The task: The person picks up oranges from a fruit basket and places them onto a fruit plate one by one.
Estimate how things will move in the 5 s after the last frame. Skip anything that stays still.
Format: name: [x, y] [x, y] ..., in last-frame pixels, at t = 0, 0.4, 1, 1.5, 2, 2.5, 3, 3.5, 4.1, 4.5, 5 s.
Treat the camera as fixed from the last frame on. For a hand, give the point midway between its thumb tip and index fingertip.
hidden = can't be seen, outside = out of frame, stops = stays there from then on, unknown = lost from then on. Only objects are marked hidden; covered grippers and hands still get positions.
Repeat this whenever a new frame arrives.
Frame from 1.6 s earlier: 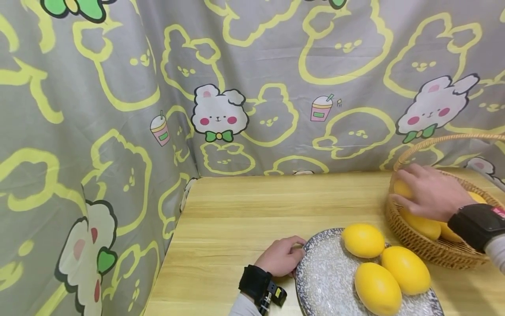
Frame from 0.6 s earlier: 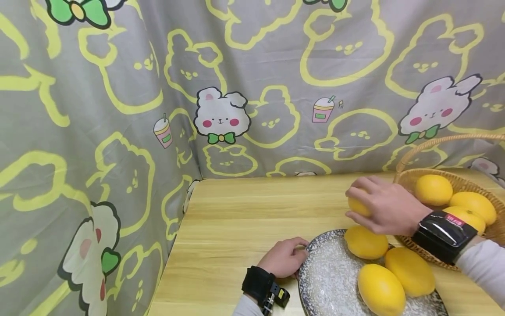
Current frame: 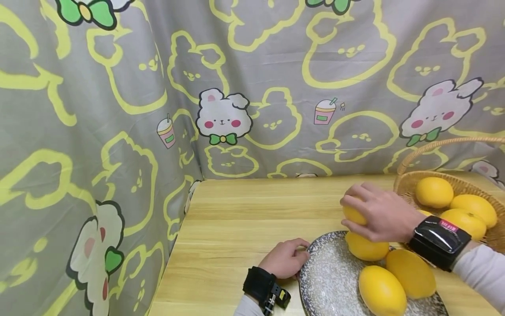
yellow-orange citrus fruit: [357, 213] [355, 218] [350, 226] [345, 230] [338, 239] [335, 243] [333, 247] [335, 250] [337, 252] stops
right hand: [347, 215] [343, 220] [340, 229] [333, 233] [328, 244] [328, 253] [327, 258] [331, 258] [339, 257] [344, 255] [349, 250]

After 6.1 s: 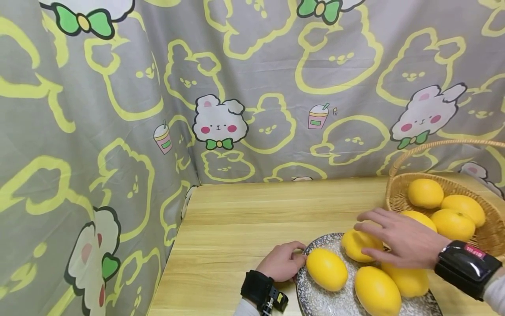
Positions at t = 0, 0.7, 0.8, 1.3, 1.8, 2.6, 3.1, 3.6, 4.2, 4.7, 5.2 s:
right hand: [363, 243] [395, 224] [401, 222] [422, 220] [431, 221] [443, 230] [441, 227] [439, 228] [438, 232] [439, 231] [436, 229]

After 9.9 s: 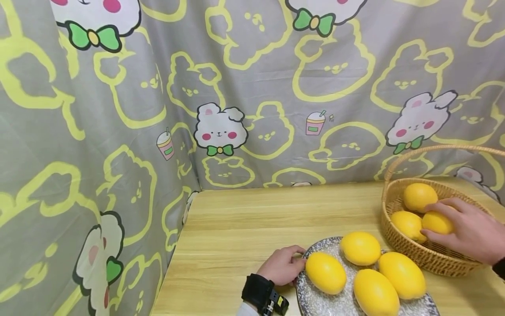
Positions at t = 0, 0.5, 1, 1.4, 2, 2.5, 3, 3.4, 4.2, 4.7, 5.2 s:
yellow-orange citrus fruit: [440, 224] [430, 224] [420, 225] [413, 225] [397, 227] [386, 231] [371, 235] [363, 238] [347, 243] [345, 243] [341, 245]
right hand: [429, 224] [420, 224] [411, 227] [404, 228] [387, 233] [376, 237] [362, 240] [355, 241] [338, 250] [335, 252] [330, 251]

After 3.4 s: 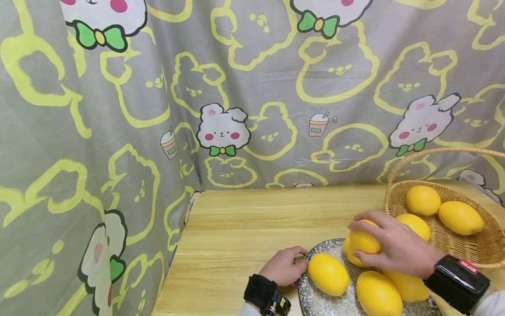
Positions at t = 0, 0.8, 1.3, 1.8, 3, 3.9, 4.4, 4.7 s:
yellow-orange citrus fruit: [366, 240] [350, 244] [348, 245] [343, 246] [341, 257] [344, 269] stops
right hand: [358, 243] [341, 252] [338, 254] [333, 253] [331, 257] [334, 262] [337, 261] [340, 260]

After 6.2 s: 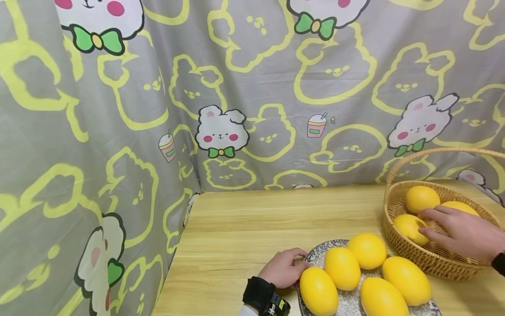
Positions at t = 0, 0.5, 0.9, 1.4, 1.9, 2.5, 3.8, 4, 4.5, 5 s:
right hand: [424, 227] [426, 229] [416, 229] [412, 230] [408, 226] stops

